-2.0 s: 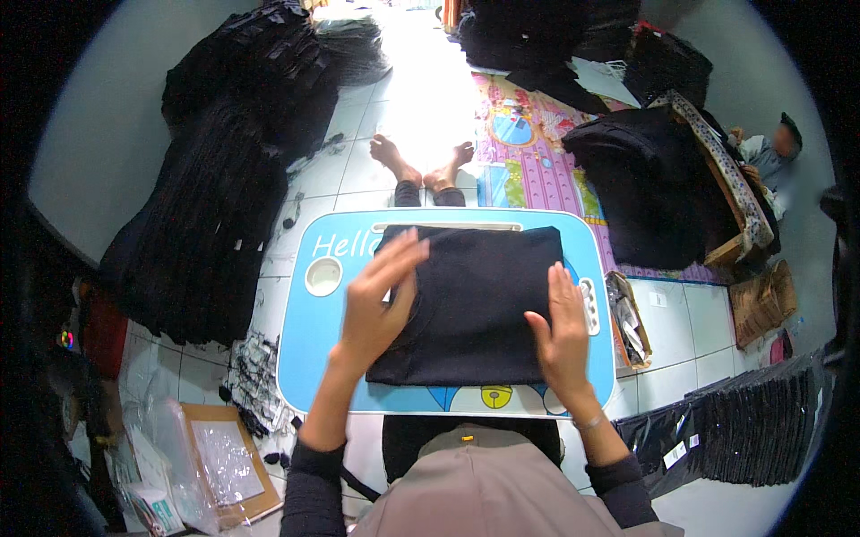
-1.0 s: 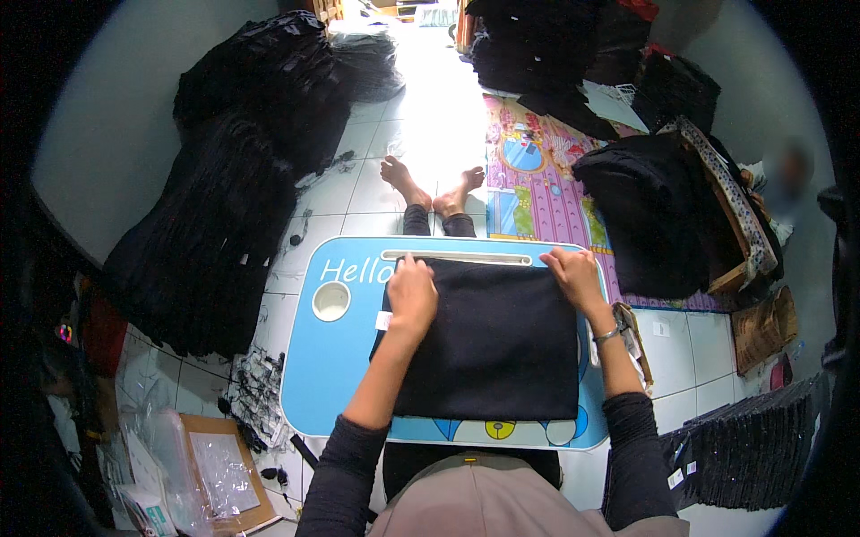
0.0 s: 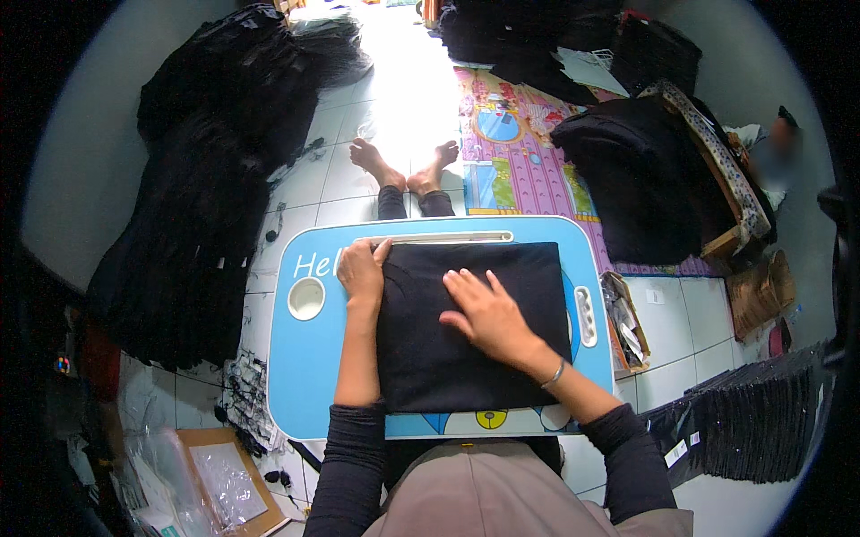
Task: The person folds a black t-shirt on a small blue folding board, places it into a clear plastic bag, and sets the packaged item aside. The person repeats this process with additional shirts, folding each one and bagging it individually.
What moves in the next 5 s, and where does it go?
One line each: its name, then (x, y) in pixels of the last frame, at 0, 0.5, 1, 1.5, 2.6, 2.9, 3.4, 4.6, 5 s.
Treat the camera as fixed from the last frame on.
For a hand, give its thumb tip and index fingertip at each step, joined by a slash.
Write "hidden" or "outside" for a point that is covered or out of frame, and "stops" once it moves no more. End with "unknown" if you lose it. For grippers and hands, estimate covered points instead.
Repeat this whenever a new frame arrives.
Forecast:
left hand: (389, 242)/(372, 251) (351, 308)/(353, 304) (382, 331)/(378, 314) (376, 316)/(371, 314) (388, 326)/(370, 295) (374, 310)/(368, 304) (377, 295)/(369, 290) (361, 286)/(344, 272) (360, 286)/(345, 273)
right hand: (453, 305)/(463, 268) (505, 346)/(519, 303) unknown

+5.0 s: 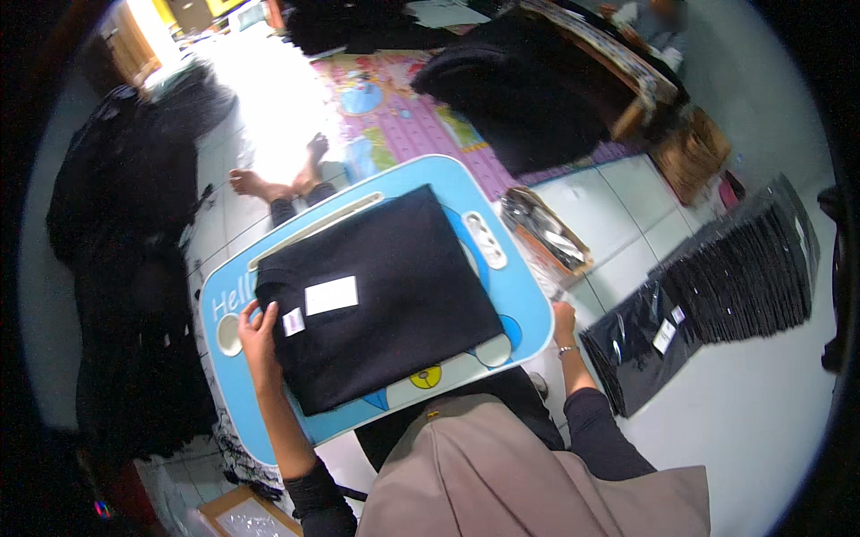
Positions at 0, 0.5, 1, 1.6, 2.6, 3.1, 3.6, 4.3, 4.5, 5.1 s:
black thread snips: hidden (581, 201) (297, 278) (298, 244) (297, 303) (297, 305) (298, 304) (294, 306) (295, 304) hidden
left hand: (272, 303)/(259, 299) (288, 300)/(283, 293) (287, 296)/(282, 289) (291, 298)/(283, 292) (291, 298)/(283, 287) (290, 297)/(283, 287) (290, 297)/(285, 287) (291, 297)/(284, 287) (290, 298)/(281, 290) (291, 257)/(287, 256)
right hand: (543, 307)/(553, 312) (579, 220)/(579, 197) (301, 297)/(286, 270) (297, 258)/(295, 268) (294, 306)/(314, 320) (295, 308)/(316, 322) (295, 307)/(315, 320) (294, 309)/(314, 322) (292, 307)/(311, 320) (528, 225)/(520, 236)

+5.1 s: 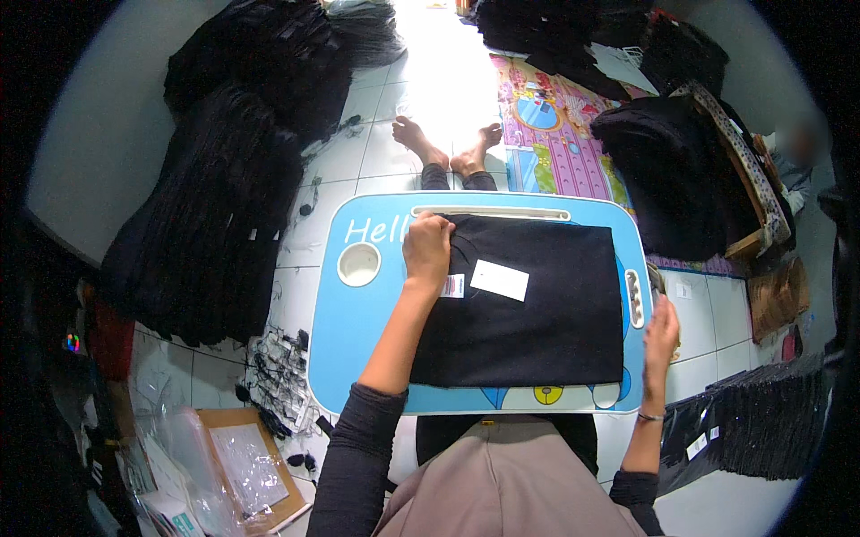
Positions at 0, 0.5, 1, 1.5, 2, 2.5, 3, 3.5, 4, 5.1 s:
black t-shirt with white tag: (521, 302) (516, 301) (518, 302) (515, 306) (518, 303) (521, 302) (520, 304) (508, 309) (503, 311) (546, 281)
left hand: (453, 225)/(447, 222) (350, 327)/(343, 319) (439, 379)/(416, 371) (415, 348)/(412, 336) (437, 391)/(451, 356) (428, 378)/(445, 360) (429, 380)/(456, 356) (424, 376)/(438, 354) (433, 268)/(417, 286) (194, 429)/(187, 432)
right hand: (662, 302)/(647, 307) (629, 396)/(630, 397) (512, 294)/(511, 265) (498, 325)/(489, 291) (491, 355)/(484, 308) (499, 291)/(474, 262) (482, 288)/(470, 254) (564, 383)/(564, 343) (597, 296)/(610, 282) (532, 230)/(522, 206)

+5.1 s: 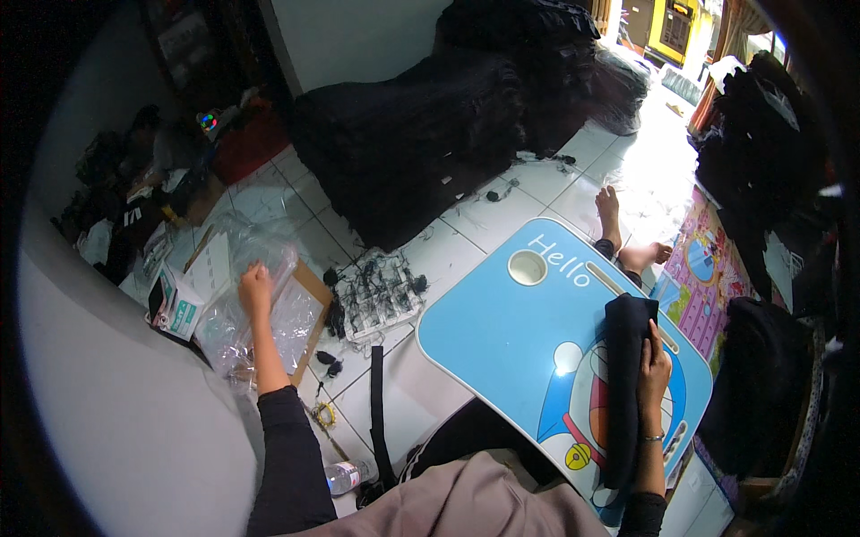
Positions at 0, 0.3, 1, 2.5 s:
black t-shirt with white tag: (625, 387) (625, 389) (626, 391) (607, 430)
clear plastic bag: (255, 289) (248, 284) (459, 235) (531, 316)
left hand: (269, 265)/(259, 262) (258, 267)/(253, 273) (521, 257)/(528, 252) (570, 342)/(576, 340)
right hand: (647, 341)/(654, 318) (647, 343)/(655, 320) (654, 349)/(664, 330) (619, 402)/(644, 363)

